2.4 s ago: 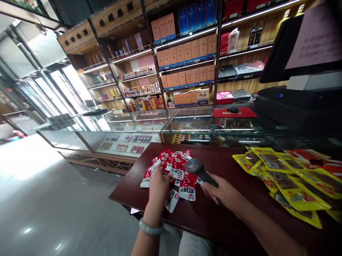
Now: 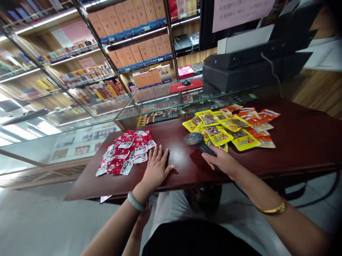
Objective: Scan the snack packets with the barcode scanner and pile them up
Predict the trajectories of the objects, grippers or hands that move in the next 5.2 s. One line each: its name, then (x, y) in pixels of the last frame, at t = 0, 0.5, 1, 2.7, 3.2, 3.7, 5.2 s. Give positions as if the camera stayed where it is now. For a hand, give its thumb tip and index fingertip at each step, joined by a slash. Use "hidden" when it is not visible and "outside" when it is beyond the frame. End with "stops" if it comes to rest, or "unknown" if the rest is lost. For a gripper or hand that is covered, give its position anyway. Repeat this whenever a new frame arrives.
gray barcode scanner: (198, 142) (196, 142) (197, 142) (218, 131) (217, 132) (182, 116) (194, 107)
yellow snack packet: (208, 118) (208, 118) (208, 118) (216, 113) (190, 116) (152, 121) (154, 122)
left hand: (173, 166)/(168, 150) (172, 161)/(166, 147) (171, 163)/(166, 146) (208, 123)/(204, 119) (182, 118)/(180, 119) (152, 122)/(152, 125) (184, 120)/(180, 121)
right hand: (201, 154)/(205, 158) (202, 154)/(205, 158) (203, 151)/(198, 149) (219, 139)/(216, 144) (217, 141)/(216, 147) (185, 126)/(185, 123) (197, 117)/(198, 119)

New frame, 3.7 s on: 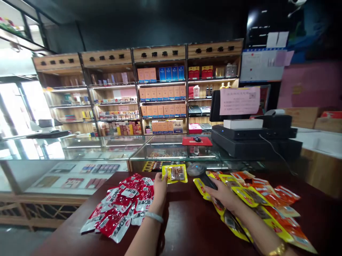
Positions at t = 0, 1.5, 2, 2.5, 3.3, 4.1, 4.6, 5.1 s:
gray barcode scanner: (200, 174) (211, 167) (199, 179) (199, 178) (209, 169) (200, 181) (197, 184) (198, 181)
yellow snack packet: (175, 174) (185, 180) (185, 180) (185, 180) (185, 180) hidden hidden hidden
yellow snack packet: hidden (206, 178) (188, 179) (172, 180) (184, 176) stops
yellow snack packet: hidden hidden hidden hidden (213, 190) (175, 187) (174, 187) (167, 183)
left hand: (167, 171)/(165, 174) (198, 176)/(193, 176) unknown
right hand: (203, 186)/(202, 182) (214, 178)/(215, 181) (203, 192)/(200, 189) (204, 191)/(201, 186) (212, 180)/(215, 184) (205, 193)/(202, 191) stops

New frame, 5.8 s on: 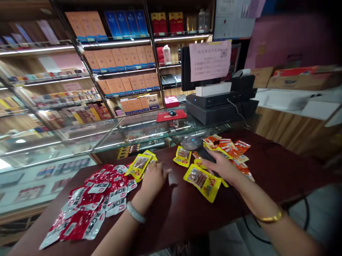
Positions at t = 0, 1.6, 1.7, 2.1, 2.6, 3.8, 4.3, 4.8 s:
gray barcode scanner: (197, 146) (181, 178) (186, 176) (201, 170) (199, 168) (164, 179) (199, 173) (223, 169)
yellow snack packet: (203, 182) (135, 176) (137, 176) (141, 185) stops
yellow snack packet: (183, 156) (183, 156) (183, 156) (184, 155) (177, 166) (124, 188) (121, 200) (121, 200)
left hand: (169, 170)/(164, 164) (136, 181)/(124, 175) (141, 180)/(128, 172) (182, 159)/(173, 156) (176, 169)/(170, 165) (129, 190)/(118, 182) (174, 178)/(169, 170) (200, 177)/(193, 171)
right hand: (200, 161)/(198, 157) (185, 194)/(184, 182) (190, 191)/(188, 180) (204, 184)/(200, 177) (201, 181)/(198, 176) (167, 194)/(168, 184) (204, 189)/(200, 180) (225, 185)/(222, 183)

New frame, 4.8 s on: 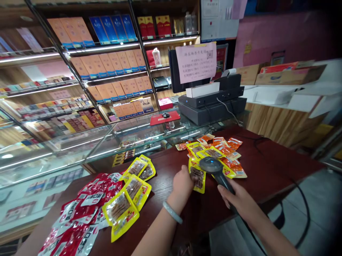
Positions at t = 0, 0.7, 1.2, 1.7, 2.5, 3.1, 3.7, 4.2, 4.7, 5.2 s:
gray barcode scanner: (215, 169) (168, 187) (156, 195) (189, 182) (192, 176) (194, 173) (155, 187) (189, 177) (232, 170) (230, 171)
yellow snack packet: (197, 176) (150, 177) (138, 178) (125, 179) (127, 183) stops
yellow snack packet: (212, 153) (212, 153) (212, 153) (212, 153) (206, 158) (172, 175) (127, 193) (138, 217) stops
yellow snack packet: (220, 172) (220, 172) (220, 172) (220, 172) (220, 172) (220, 172) (220, 172) (220, 172) (217, 171) (204, 174)
left hand: (194, 178)/(188, 173) (152, 190)/(146, 180) unknown
right hand: (217, 184)/(215, 182) (173, 206)/(171, 192) (160, 212)/(159, 199) (194, 198)/(191, 189) unknown

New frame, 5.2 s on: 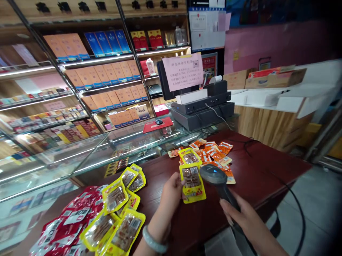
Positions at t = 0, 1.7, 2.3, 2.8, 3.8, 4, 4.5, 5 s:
gray barcode scanner: (217, 178) (208, 171) (169, 182) (138, 191) (192, 170) (196, 169) (192, 169) (184, 171)
yellow snack packet: (192, 183) (117, 202) stops
yellow snack packet: (190, 157) hidden (155, 167) (121, 181) stops
orange snack packet: (174, 153) (174, 153) (174, 153) (174, 153) (174, 153) (179, 151) (177, 158) (165, 165)
right hand: (217, 198)/(214, 191) (210, 184)/(207, 182) (170, 200)/(171, 190) (139, 209)/(144, 198) (194, 182)/(193, 178) (200, 179)/(198, 175) (195, 181)/(193, 177) (185, 186)/(185, 181)

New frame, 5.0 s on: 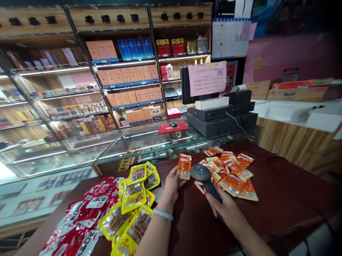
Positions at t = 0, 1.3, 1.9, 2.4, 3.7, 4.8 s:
gray barcode scanner: (204, 176) (219, 183) (202, 187) (215, 183) (210, 179) (228, 179)
orange snack packet: (184, 166) (177, 164) stops
orange snack packet: hidden (202, 174) (179, 168) (178, 165) stops
orange snack packet: hidden hidden hidden (202, 184) (188, 171) (175, 175)
left hand: (181, 170)/(180, 165) (201, 178)/(199, 176) (176, 172)/(173, 173) (188, 178)/(185, 172) (186, 178)/(181, 173) (197, 176)/(194, 170)
right hand: (206, 192)/(203, 187) (220, 200)/(219, 199) (207, 205)/(204, 199) (216, 200)/(215, 206) (213, 193)/(213, 201) (227, 190)/(222, 195)

